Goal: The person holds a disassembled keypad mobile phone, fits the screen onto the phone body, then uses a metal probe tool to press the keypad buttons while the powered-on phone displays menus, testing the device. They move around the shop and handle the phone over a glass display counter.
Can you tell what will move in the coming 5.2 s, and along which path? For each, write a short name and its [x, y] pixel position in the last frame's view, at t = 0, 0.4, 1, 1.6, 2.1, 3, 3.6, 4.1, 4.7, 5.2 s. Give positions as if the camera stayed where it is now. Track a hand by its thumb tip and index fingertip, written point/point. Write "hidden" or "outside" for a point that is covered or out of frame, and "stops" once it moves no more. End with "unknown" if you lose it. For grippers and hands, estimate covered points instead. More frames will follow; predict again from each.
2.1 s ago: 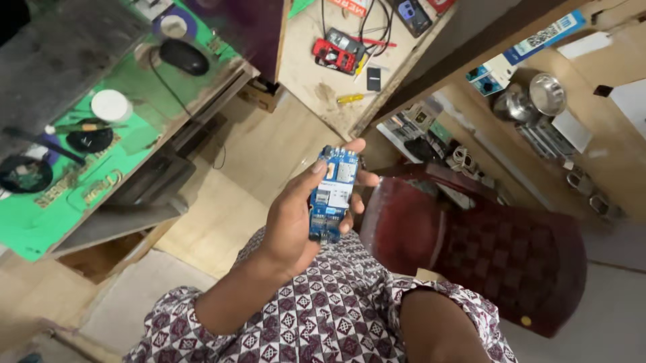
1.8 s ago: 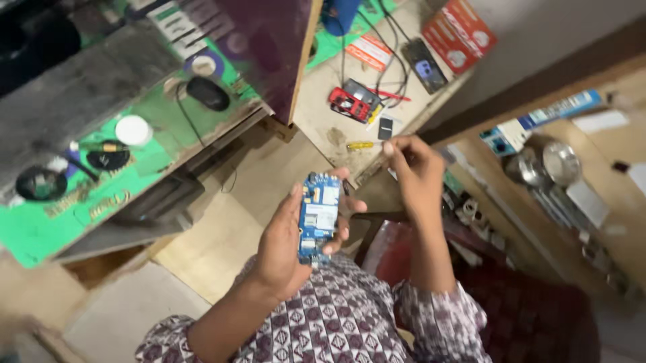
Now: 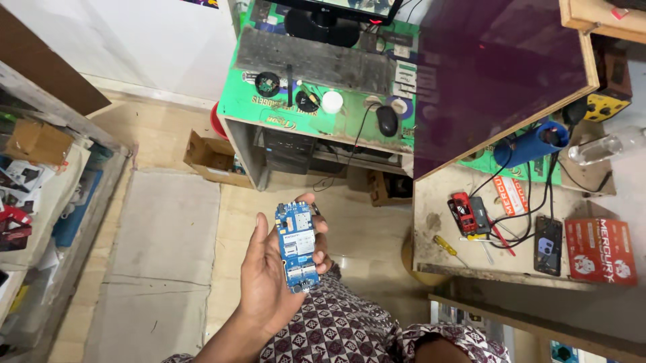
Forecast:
blue keypad phone circuit board with screen: [297, 247] [282, 243] [294, 240] [420, 265] [454, 271] [512, 308] [524, 329] [535, 343] [543, 359] outside
black phone battery: hidden hidden [386, 265] [468, 258] stops
left hand: [259, 215]/[312, 198] [242, 212]/[295, 194] [271, 211]/[311, 196] [414, 228]/[448, 245] [467, 238]/[488, 273] [533, 275]/[554, 314] [552, 301]/[566, 339] [566, 316]/[577, 356] [574, 336]/outside outside

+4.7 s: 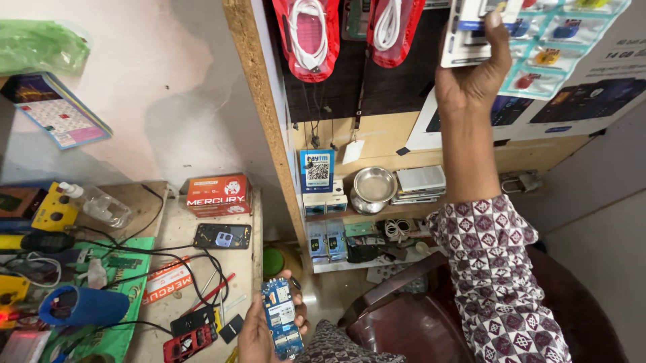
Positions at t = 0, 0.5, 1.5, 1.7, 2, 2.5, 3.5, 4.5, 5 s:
blue keypad phone circuit board with screen: [283, 318] [300, 294] [296, 303] [277, 317] [225, 360] outside outside outside outside
stack of carded battery packs: [478, 28] [502, 71] hidden hidden hidden hidden hidden hidden hidden
white and purple battery package: hidden [445, 91] [425, 100] [376, 195] [257, 324] outside outside outside outside
white-edged dark phone battery: hidden hidden [434, 115] [386, 207] [271, 332] outside outside outside outside
left hand: [255, 294]/[286, 273] [296, 278]/[306, 251] [296, 285]/[305, 259] [281, 303]/[280, 276] [248, 334]/[229, 324] outside outside outside outside
right hand: [494, 20]/[492, 10] [505, 97]/[502, 84] [447, 98]/[440, 93] [396, 198]/[387, 181] [271, 324]/[271, 294] outside outside outside outside

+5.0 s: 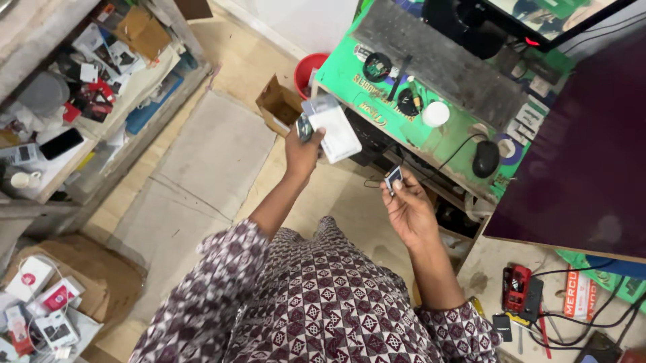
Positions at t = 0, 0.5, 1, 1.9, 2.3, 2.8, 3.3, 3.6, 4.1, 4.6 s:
blue keypad phone circuit board with screen: [304, 128] [328, 93] [312, 150] [317, 221] [330, 230] [376, 248] [412, 280] [406, 272] [377, 228] [302, 198]
black phone battery: [502, 327] [502, 327] [502, 327] [502, 327] [502, 327] [502, 327] [494, 331] [498, 329] [419, 235] [363, 192]
white and purple battery package: [332, 128] [351, 88] [345, 95] stops
white-edged dark phone battery: [394, 179] [402, 191] [400, 187] [352, 216] [375, 232] [420, 289] [504, 346] [506, 341] [430, 258] [365, 208]
left hand: [326, 123]/[319, 114] [350, 82]/[332, 64] [312, 132]/[323, 123] [290, 182]/[339, 165] [304, 189]/[359, 175] [370, 210]/[412, 216] [417, 241]/[454, 266] [409, 234]/[445, 257] [369, 194]/[407, 197] [288, 169]/[322, 150]
right hand: [398, 183]/[397, 170] [404, 194]/[405, 183] [404, 189]/[403, 175] [361, 211]/[361, 192] [387, 226]/[384, 206] [437, 285]/[426, 276] [495, 333]/[514, 333] [498, 327]/[509, 330] [429, 236]/[423, 218] [360, 168]/[348, 180]

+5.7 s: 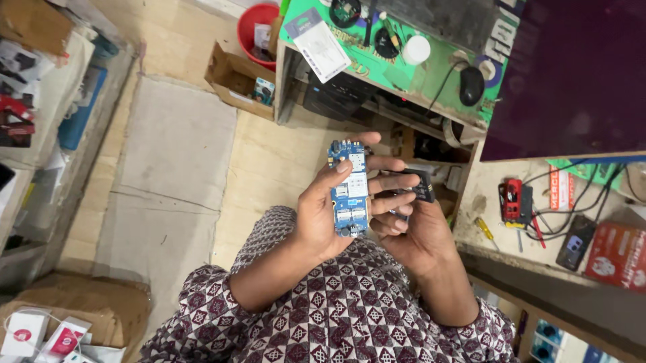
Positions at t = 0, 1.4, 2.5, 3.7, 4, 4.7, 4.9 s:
blue keypad phone circuit board with screen: [348, 189] [453, 229] [236, 254] outside outside outside outside
black phone battery: [419, 185] [506, 230] stops
white-edged dark phone battery: [400, 210] hidden [242, 266] outside outside outside outside
left hand: [340, 162]/[376, 135] [437, 197]/[474, 186] [186, 244]/[212, 201] outside outside outside outside
right hand: [417, 176]/[405, 187] [502, 214]/[512, 214] [242, 261]/[218, 253] outside outside outside outside

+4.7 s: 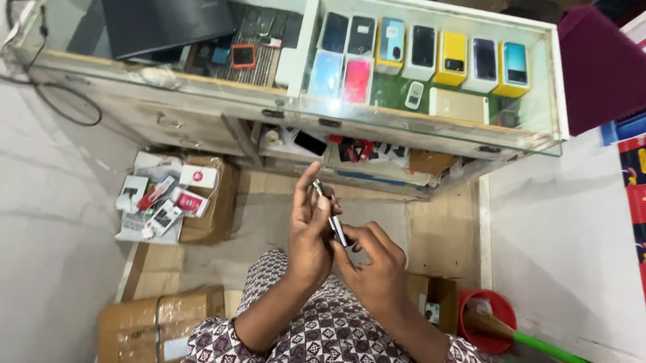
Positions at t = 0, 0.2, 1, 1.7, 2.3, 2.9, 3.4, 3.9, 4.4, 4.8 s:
blue keypad phone circuit board with screen: [329, 212] [335, 171] [390, 153] [511, 335] outside outside outside outside outside outside
white-edged dark phone battery: [339, 231] [352, 191] [434, 277] [515, 361] outside hidden hidden outside outside outside
left hand: [329, 198]/[318, 162] [347, 171]/[319, 129] [379, 160]/[388, 146] [499, 348]/[511, 336] outside outside outside outside outside outside
right hand: [335, 245]/[343, 227] [347, 205]/[352, 196] [385, 177]/[386, 175] [479, 359]/[501, 351] outside outside outside outside outside outside

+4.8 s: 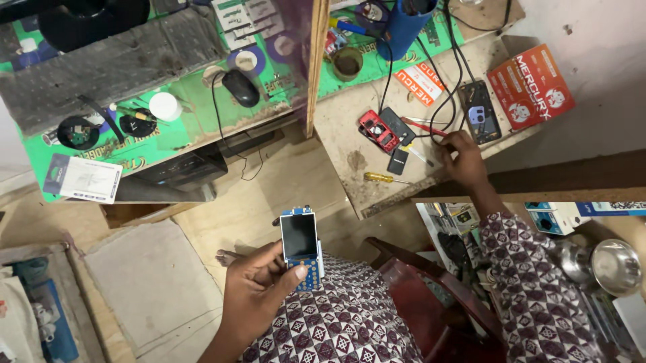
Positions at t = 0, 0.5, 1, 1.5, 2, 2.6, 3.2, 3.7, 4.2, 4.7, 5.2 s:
blue keypad phone circuit board with screen: [301, 248] [311, 233] [292, 220] [283, 221] [285, 225] [274, 229] [271, 230] [273, 232] [272, 232] [275, 226] [257, 234]
white-edged dark phone battery: [320, 259] [331, 243] [312, 223] hidden hidden hidden hidden hidden hidden hidden hidden
metal tweezers: [444, 149] [468, 179] [385, 244] [372, 239] [374, 239] [363, 240] [360, 241] [360, 242] [357, 240] [370, 233] [335, 223]
left hand: [302, 271]/[299, 237] [313, 258]/[311, 224] [299, 242]/[292, 212] [292, 246]/[277, 212] [294, 250]/[280, 215] [283, 254]/[273, 223] [280, 255]/[269, 221] [281, 256]/[273, 224] [280, 255]/[274, 229] [282, 252]/[277, 228] [268, 258]/[258, 227]
right hand: [441, 147]/[440, 139] [449, 171]/[453, 159] [360, 243]/[367, 232] [341, 237]/[346, 231] [344, 239]/[349, 234] [332, 241]/[336, 235] [331, 240]/[334, 235] [331, 241]/[336, 236] [327, 240]/[333, 235] [353, 232]/[353, 222] [300, 234]/[305, 213]

